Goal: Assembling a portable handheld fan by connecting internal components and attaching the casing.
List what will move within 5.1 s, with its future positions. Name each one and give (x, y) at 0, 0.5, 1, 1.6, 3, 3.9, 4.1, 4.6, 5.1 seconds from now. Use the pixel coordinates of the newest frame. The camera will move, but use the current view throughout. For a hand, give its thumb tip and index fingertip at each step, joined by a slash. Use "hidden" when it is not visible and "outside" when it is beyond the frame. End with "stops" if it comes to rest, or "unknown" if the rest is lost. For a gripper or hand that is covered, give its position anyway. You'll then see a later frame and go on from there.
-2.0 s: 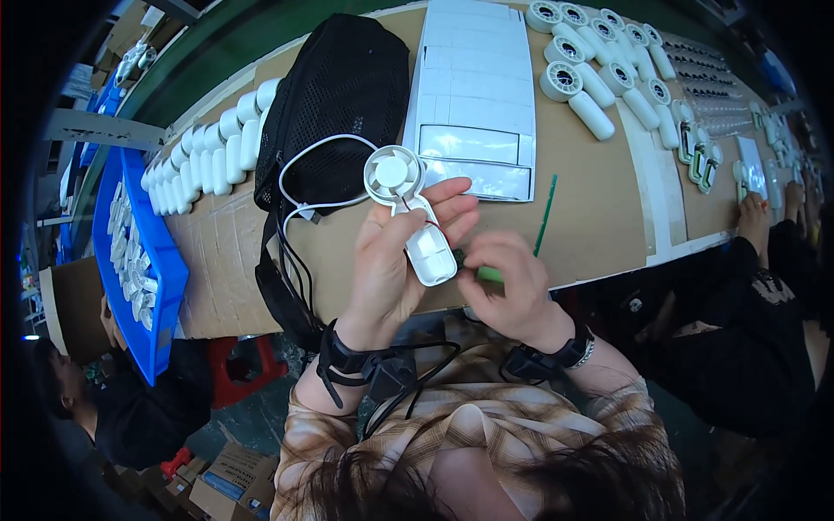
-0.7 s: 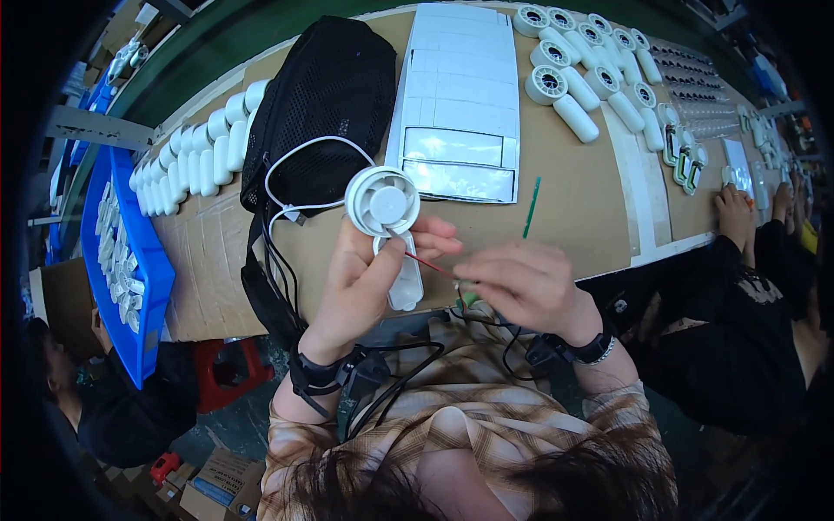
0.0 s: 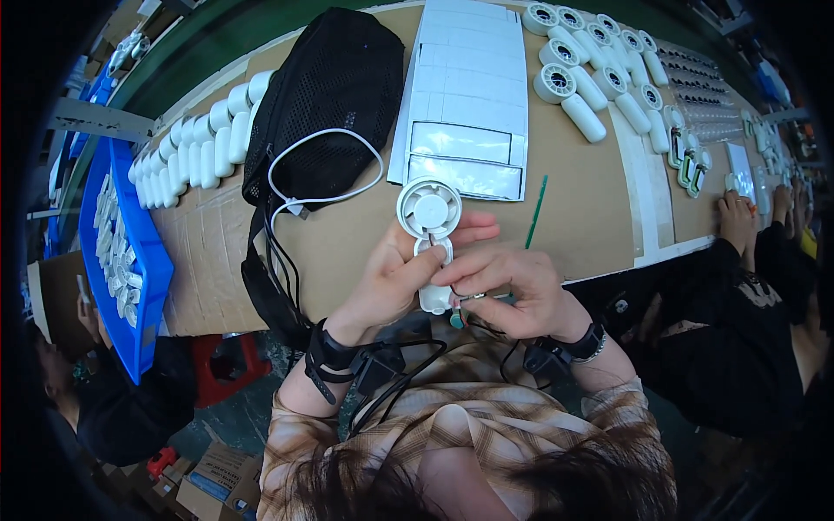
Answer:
white fan housing with wired circuit board and battery: (431, 238) (440, 241) (446, 248) (446, 251) (445, 259) (452, 245) (453, 246) (455, 248) (467, 260)
left hand: (446, 246)/(461, 200) (441, 252)/(451, 213) (444, 256)/(458, 212) (448, 259)/(456, 210) (446, 265)/(449, 218) (449, 259)/(463, 222) (449, 260)/(462, 219) (451, 276)/(465, 221) (453, 292)/(470, 238)
right hand: (464, 306)/(463, 292) (461, 295)/(455, 284) (468, 289)/(458, 274) (471, 286)/(462, 271) (475, 298)/(468, 283) (468, 271)/(464, 256) (463, 272)/(462, 258) (472, 276)/(466, 260) (473, 293)/(471, 280)

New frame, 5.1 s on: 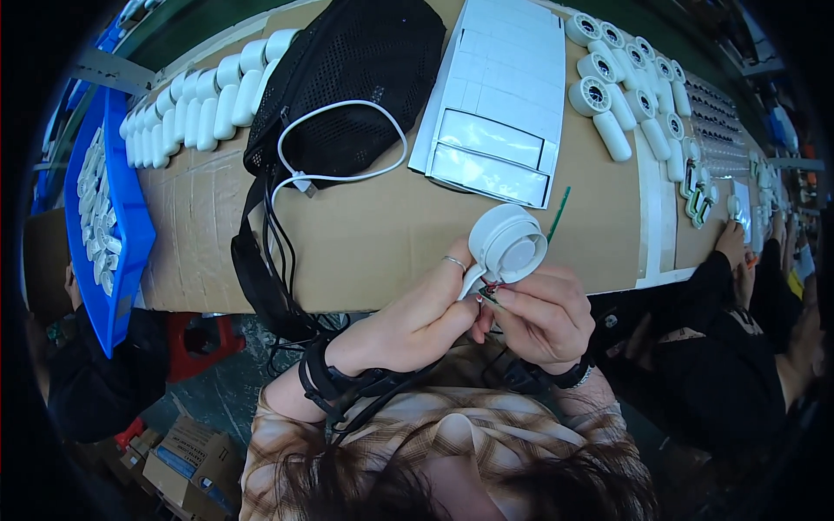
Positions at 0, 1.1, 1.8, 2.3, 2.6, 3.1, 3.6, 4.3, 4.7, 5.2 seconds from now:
white fan housing with wired circuit board and battery: (491, 264) (483, 255) (481, 255) (472, 252) (477, 255) (479, 263) (481, 271) (475, 262) (485, 268) (485, 264)
left hand: (472, 296)/(494, 241) (471, 293)/(482, 223) (465, 289)/(469, 208) (460, 282)/(471, 217) (468, 278)/(478, 226) (471, 285)/(477, 219) (476, 286)/(483, 216) (468, 275)/(484, 238) (480, 277)/(493, 250) (478, 275)/(487, 246)
right hand: (491, 299)/(499, 288) (499, 290)/(496, 272) (501, 288)/(494, 268) (504, 297)/(496, 282) (501, 301)/(499, 281) (499, 303)/(507, 265) (494, 311)/(498, 283) (502, 321)/(501, 303) (501, 312)/(499, 298) (495, 302)/(501, 286)

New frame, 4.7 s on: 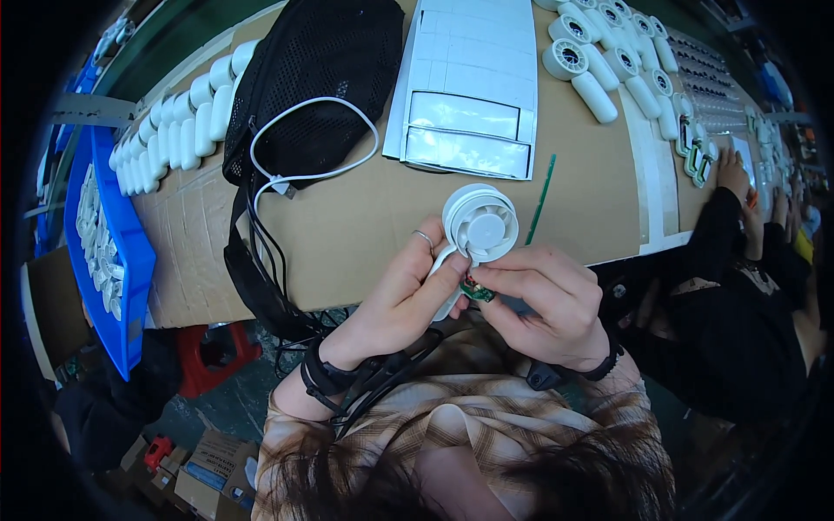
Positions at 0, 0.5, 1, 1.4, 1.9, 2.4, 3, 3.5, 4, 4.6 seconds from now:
white fan housing with wired circuit board and battery: (467, 247) (466, 243) (470, 247) (475, 254) (474, 247) (475, 246) (474, 249) (474, 249) (468, 231) (463, 218)
left hand: (462, 258)/(475, 228) (461, 255)/(469, 225) (458, 260)/(474, 225) (462, 264)/(478, 236) (458, 256)/(478, 232) (462, 252)/(483, 238) (462, 259)/(481, 233) (465, 251)/(487, 233) (462, 236)/(479, 227) (453, 254)/(472, 212)
right hand: (489, 292)/(482, 277) (482, 282)/(482, 264) (484, 284)/(483, 270) (491, 299)/(481, 283) (496, 300)/(481, 288) (495, 300)/(475, 287) (495, 287)/(467, 267) (493, 292)/(476, 274) (494, 274)/(480, 246) (485, 251)/(477, 232)

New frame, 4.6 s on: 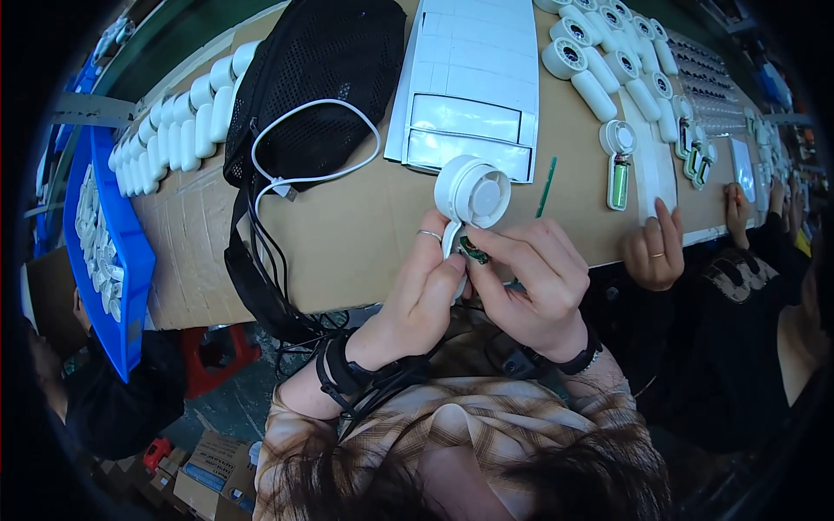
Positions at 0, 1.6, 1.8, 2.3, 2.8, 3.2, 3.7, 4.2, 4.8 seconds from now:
white fan housing with wired circuit board and battery: (464, 221) (455, 201) (456, 197) (430, 205) (425, 211) (411, 220) (473, 226) (511, 258) (509, 253)
left hand: (454, 257)/(472, 215) (456, 235)/(447, 189) (450, 232)/(443, 189) (398, 247)/(413, 220) (358, 243)/(410, 223) (355, 256)/(377, 238) (464, 258)/(467, 220) (515, 294)/(515, 249) (512, 287)/(512, 247)
right hand: (485, 254)/(478, 236) (486, 234)/(490, 209) (485, 229)/(489, 200) (485, 217)/(485, 195) (482, 221)/(481, 199) (485, 217)/(484, 193) (493, 259)/(490, 235) (516, 287)/(527, 276) (517, 288)/(532, 278)

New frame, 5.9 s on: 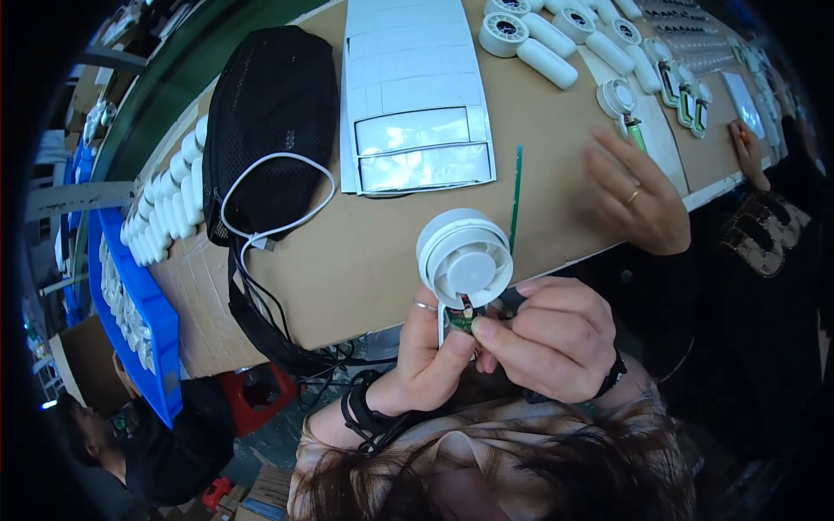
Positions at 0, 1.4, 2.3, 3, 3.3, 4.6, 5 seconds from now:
white fan housing with wired circuit board and battery: (463, 287) (456, 286) (374, 306) (342, 343) (334, 349) (347, 339) (358, 338)
thin green stick tool: (516, 199) (516, 199) (516, 199) (495, 255) (479, 235) (424, 438) (413, 430)
left hand: (464, 335)/(466, 267) (454, 331)/(461, 259) (337, 309)/(414, 295) (323, 327)/(370, 350) (313, 332)/(360, 351) (329, 322)/(369, 350) (340, 321)/(383, 342)
right hand: (494, 336)/(485, 323) (483, 332)/(476, 316) (527, 257)/(504, 231) (522, 248)/(504, 242) (513, 247)/(479, 245) (426, 437)/(402, 436) (409, 418)/(383, 420)

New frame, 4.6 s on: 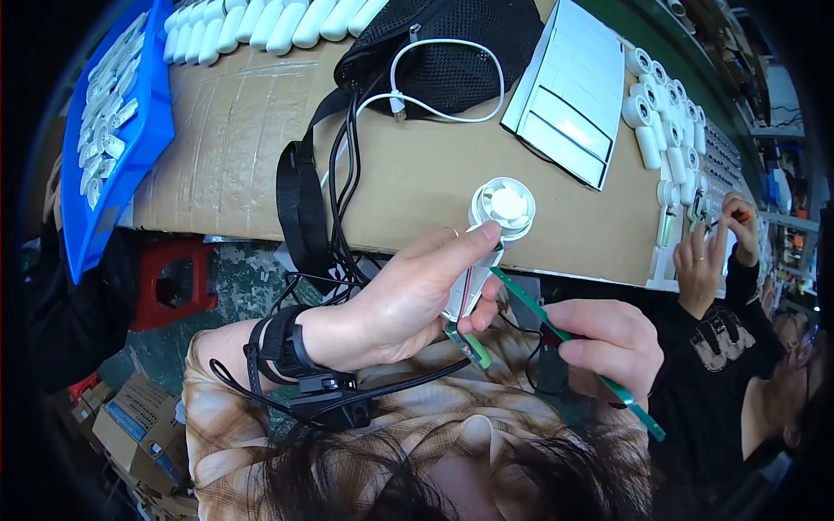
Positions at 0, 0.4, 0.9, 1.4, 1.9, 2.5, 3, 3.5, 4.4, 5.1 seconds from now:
thin green stick tool: (579, 353) (555, 349) (546, 352) (494, 345) (514, 347) (612, 294) (549, 225) (548, 218) (536, 235) (544, 239)
left hand: (491, 218)/(496, 267) (496, 225)/(506, 266) (497, 232)/(508, 265) (489, 225)/(494, 251) (500, 220)/(502, 257) (489, 216)/(493, 252) (497, 225)/(502, 256) (491, 213)/(509, 243) (476, 203)/(508, 233) (481, 243)/(515, 252)
right hand: (561, 359)/(569, 346) (534, 342)/(535, 333) (529, 330)/(525, 317) (488, 324)/(486, 303) (511, 337)/(505, 320) (609, 308)/(606, 292) (519, 240)/(514, 222) (512, 232)/(514, 220) (520, 238)/(503, 217) (538, 242)/(511, 223)

